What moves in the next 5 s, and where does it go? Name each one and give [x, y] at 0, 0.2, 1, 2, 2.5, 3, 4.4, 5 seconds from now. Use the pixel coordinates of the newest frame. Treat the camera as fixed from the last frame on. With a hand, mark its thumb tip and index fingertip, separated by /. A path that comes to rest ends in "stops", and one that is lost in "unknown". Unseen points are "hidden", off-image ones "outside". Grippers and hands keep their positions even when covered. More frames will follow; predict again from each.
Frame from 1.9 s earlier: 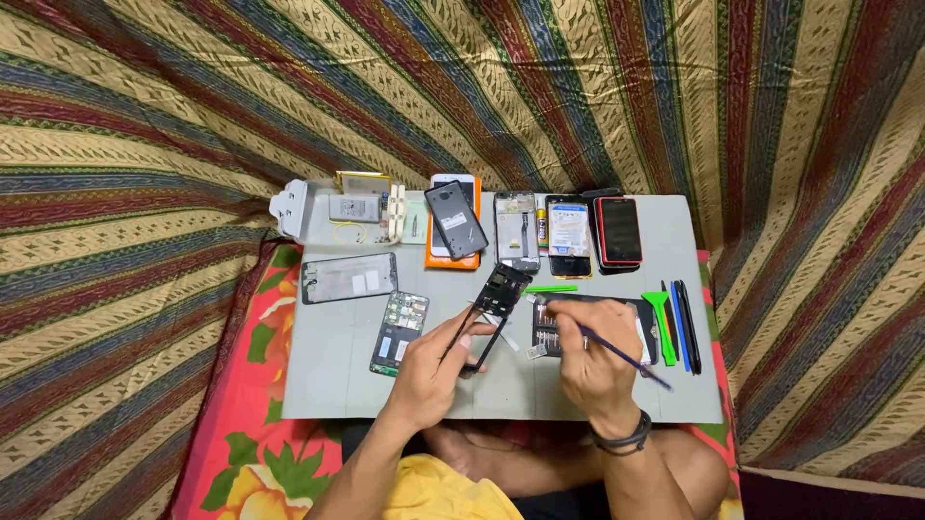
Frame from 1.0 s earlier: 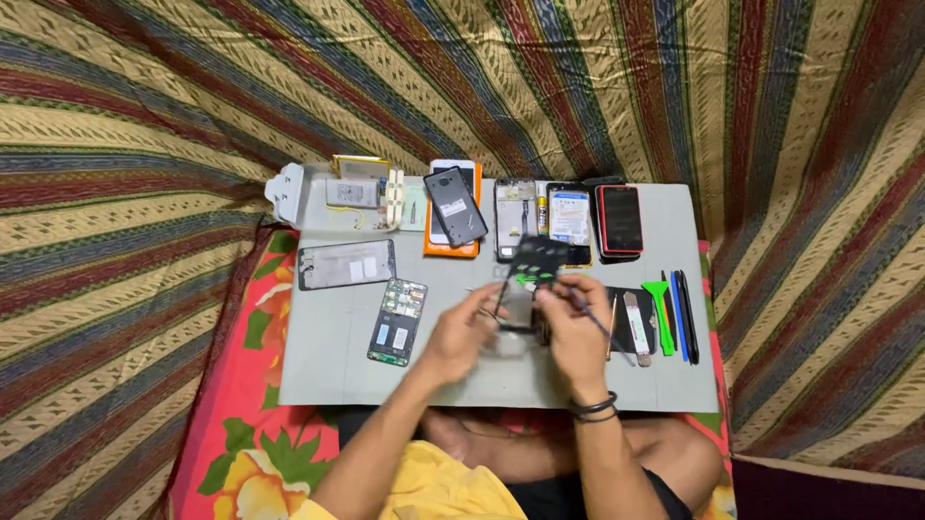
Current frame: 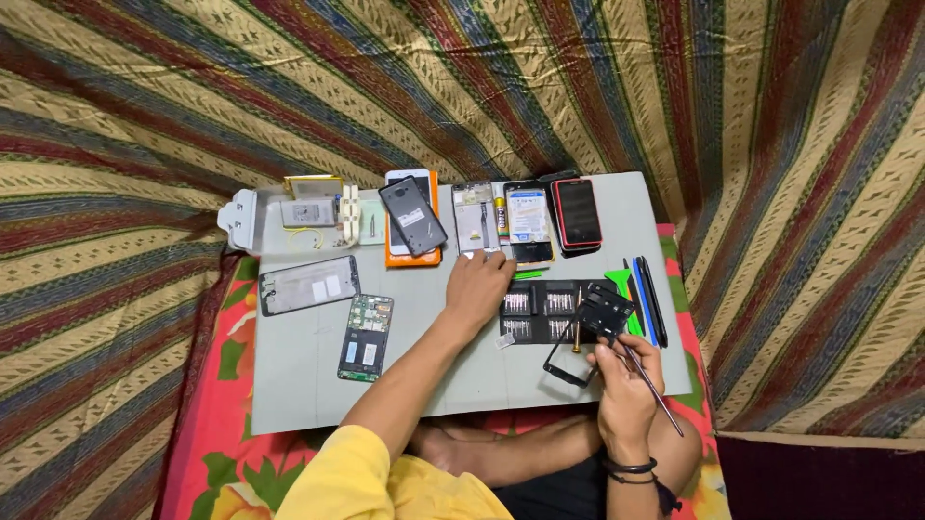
black phone midframe: [590, 332] [596, 331] [581, 318] [588, 323] [582, 315] [581, 317] [550, 312] [548, 305]
thin purple paintbrush: [646, 380] [650, 382] [634, 365] [639, 372] [634, 364] [632, 366] [603, 354] [603, 346]
thin silver pry tool: [514, 278] [531, 263] [506, 273] [506, 273] [506, 273] [506, 273] hidden hidden
small metal shield plate: [506, 339] [506, 339] [506, 339] [516, 316] stops
left hand: [506, 273]/[506, 263] [507, 264]/[507, 250] [478, 421]/[476, 361] [518, 328]/[506, 298] [492, 359]/[475, 310] [504, 354]/[479, 302] [457, 399]/[450, 336] [468, 366]/[434, 309]
right hand: [601, 355]/[620, 339] [606, 355]/[625, 341] [591, 340]/[608, 326] [598, 345]/[616, 331] [592, 337]/[609, 323] [591, 339]/[609, 325] [564, 332]/[578, 317] [561, 324]/[576, 309]

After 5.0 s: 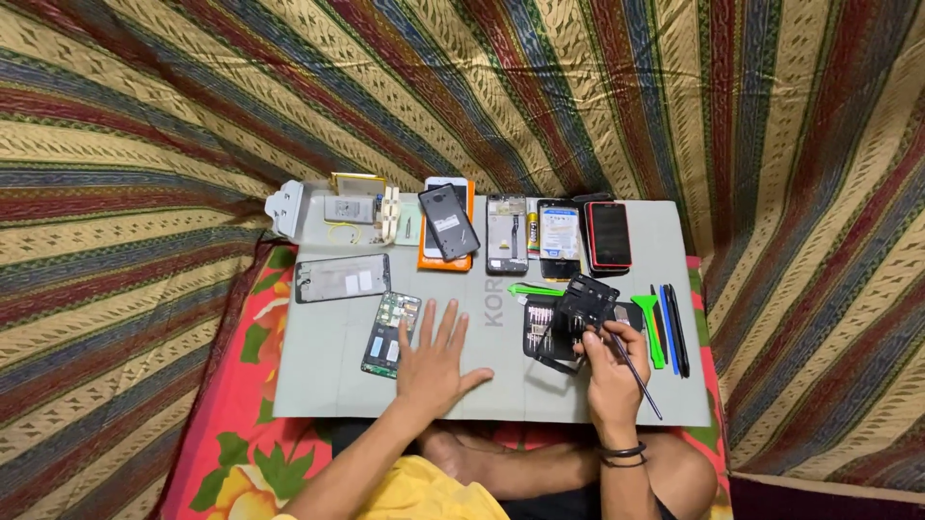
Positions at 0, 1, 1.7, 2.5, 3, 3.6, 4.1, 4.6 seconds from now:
black phone midframe: [577, 321] [576, 315] [569, 317] [554, 320] [513, 314] [479, 311] [480, 321] [475, 325]
thin purple paintbrush: [630, 367] [628, 361] [624, 359] [606, 355] [575, 344] [555, 346] [559, 372] [567, 351]
left hand: [492, 374]/[462, 315] [495, 354]/[503, 323] [516, 351]/[495, 299] [446, 308]/[444, 308] [455, 312]/[435, 331] [456, 321]/[459, 303] [452, 321]/[460, 305] [455, 330]/[456, 312]
right hand: [589, 341]/[605, 327] [587, 335]/[601, 322] [583, 335]/[599, 321] [568, 334]/[582, 321] [532, 324]/[546, 307] [506, 329]/[519, 309] [509, 351]/[520, 329] [525, 331]/[519, 322]

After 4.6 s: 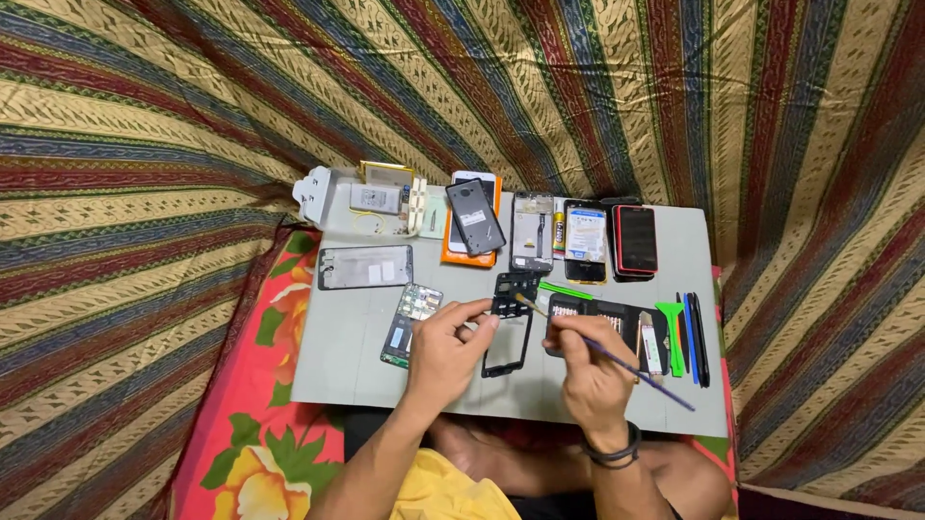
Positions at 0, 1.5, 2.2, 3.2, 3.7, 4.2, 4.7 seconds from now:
black phone midframe: [510, 321] [525, 330] [524, 332] [523, 325] [521, 319] [529, 319] [518, 330]
thin purple paintbrush: [607, 354] [607, 364] [603, 378] [597, 358] [590, 349] [602, 350] [597, 352]
left hand: [490, 325]/[491, 307] [491, 315]/[493, 294] [494, 309]/[493, 303] [380, 293]/[391, 299] [377, 305]/[375, 306] [402, 302]/[390, 309] [494, 327]/[496, 304]
right hand: [564, 330]/[558, 321] [553, 329]/[565, 314] [544, 342]/[562, 324] [549, 325]/[561, 310] [547, 318]/[561, 303] [556, 318]/[568, 303] [544, 325]/[556, 308]

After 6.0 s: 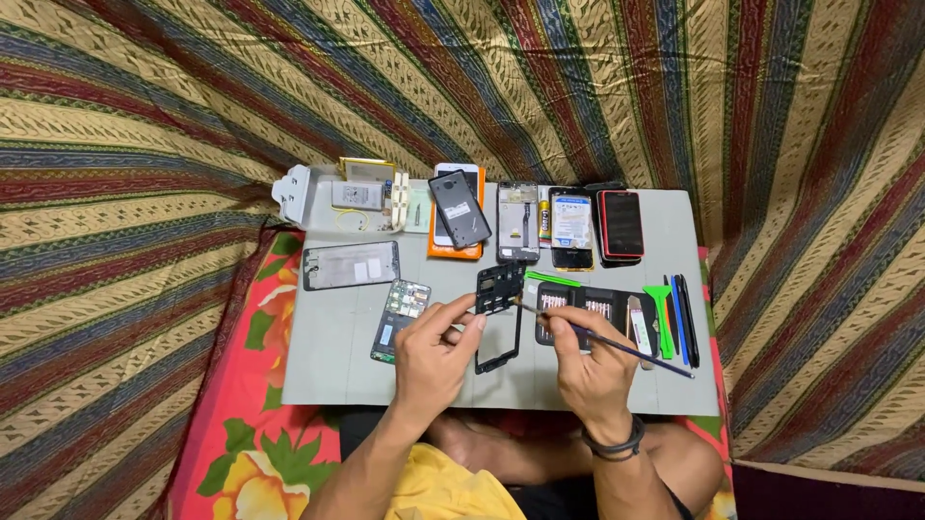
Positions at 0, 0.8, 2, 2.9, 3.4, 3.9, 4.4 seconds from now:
black phone midframe: [499, 313] [495, 312] [491, 305] [486, 303] [486, 301] [482, 299] [474, 295]
thin purple paintbrush: [604, 339] [599, 342] [582, 287] [572, 288] [562, 284] [570, 299] [562, 314]
left hand: [478, 323]/[475, 300] [474, 322]/[471, 301] [473, 317]/[470, 294] [468, 315]/[467, 292] [468, 312]/[467, 289] [461, 307]/[456, 287] [448, 299]/[443, 280]
right hand: [556, 319]/[552, 311] [549, 323]/[545, 315] [538, 284]/[533, 294] [537, 283]/[529, 296] [529, 281]/[527, 300] [530, 295]/[528, 312] [525, 304]/[525, 320]

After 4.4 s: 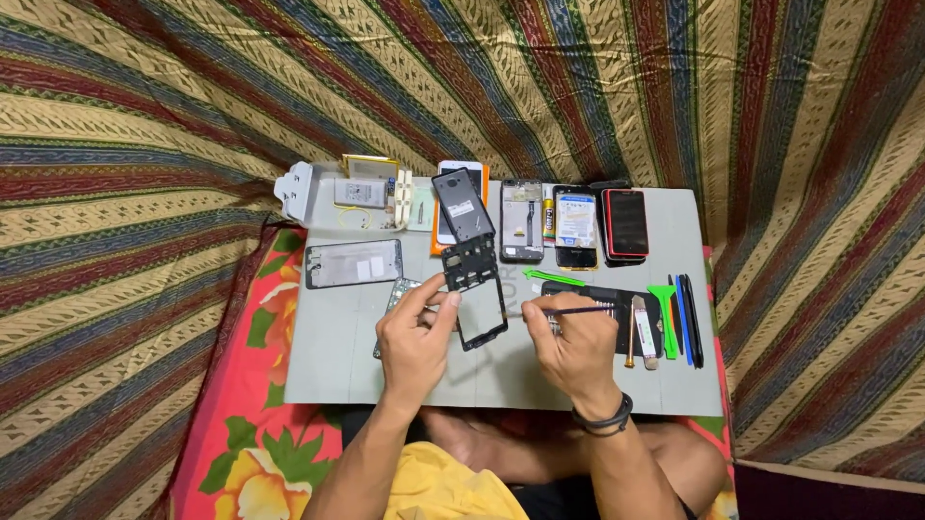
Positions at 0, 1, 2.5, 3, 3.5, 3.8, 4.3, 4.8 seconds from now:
black phone midframe: [476, 292] [462, 263] [469, 264] [471, 292] [453, 290] [474, 314] [463, 320] [472, 341]
thin purple paintbrush: [564, 312] [557, 323] [573, 315] [562, 321] [571, 321] [547, 322] [548, 328] [530, 329]
left hand: [450, 296]/[445, 277] [439, 278]/[430, 257] [449, 284]/[438, 262] [457, 298]/[483, 247] [436, 294]/[460, 244] [482, 337]/[489, 268] [474, 342]/[473, 271] [494, 371]/[486, 296]
right hand: [527, 302]/[527, 317] [523, 307]/[518, 318] [524, 298]/[536, 279] [505, 299]/[514, 284] [528, 298]/[539, 275] [501, 302]/[510, 286] [505, 297]/[510, 286] [481, 299]/[500, 291]

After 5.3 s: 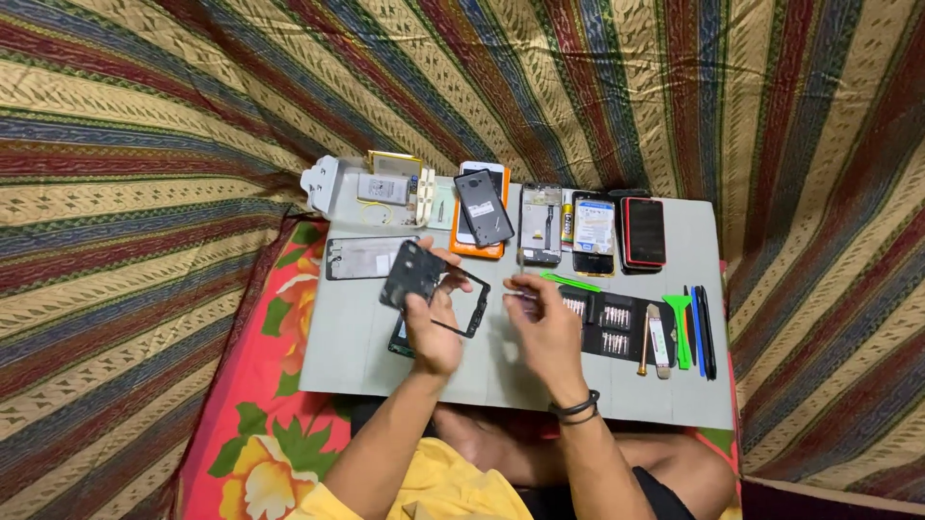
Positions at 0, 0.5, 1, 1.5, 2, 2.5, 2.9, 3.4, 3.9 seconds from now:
black phone midframe: [435, 287] [450, 281] [448, 283] [451, 282] [444, 278] [442, 277] [444, 273] stops
thin purple paintbrush: [535, 296] [616, 328] [614, 328] [584, 316] [573, 324] [580, 320] [564, 323] [582, 333] [599, 320]
left hand: [409, 298]/[429, 243] [420, 285]/[456, 227] [420, 291]/[450, 230] [421, 289]/[452, 230] [416, 289]/[445, 225] [409, 283]/[442, 224] [403, 281]/[444, 222] stops
right hand: [508, 301]/[514, 281] [563, 309]/[556, 307] [554, 308]/[545, 304] [547, 303]/[538, 303] [547, 301]/[535, 300] [555, 303]/[541, 303] [542, 313]/[530, 315] [537, 328]/[528, 323] [548, 306]/[535, 309]

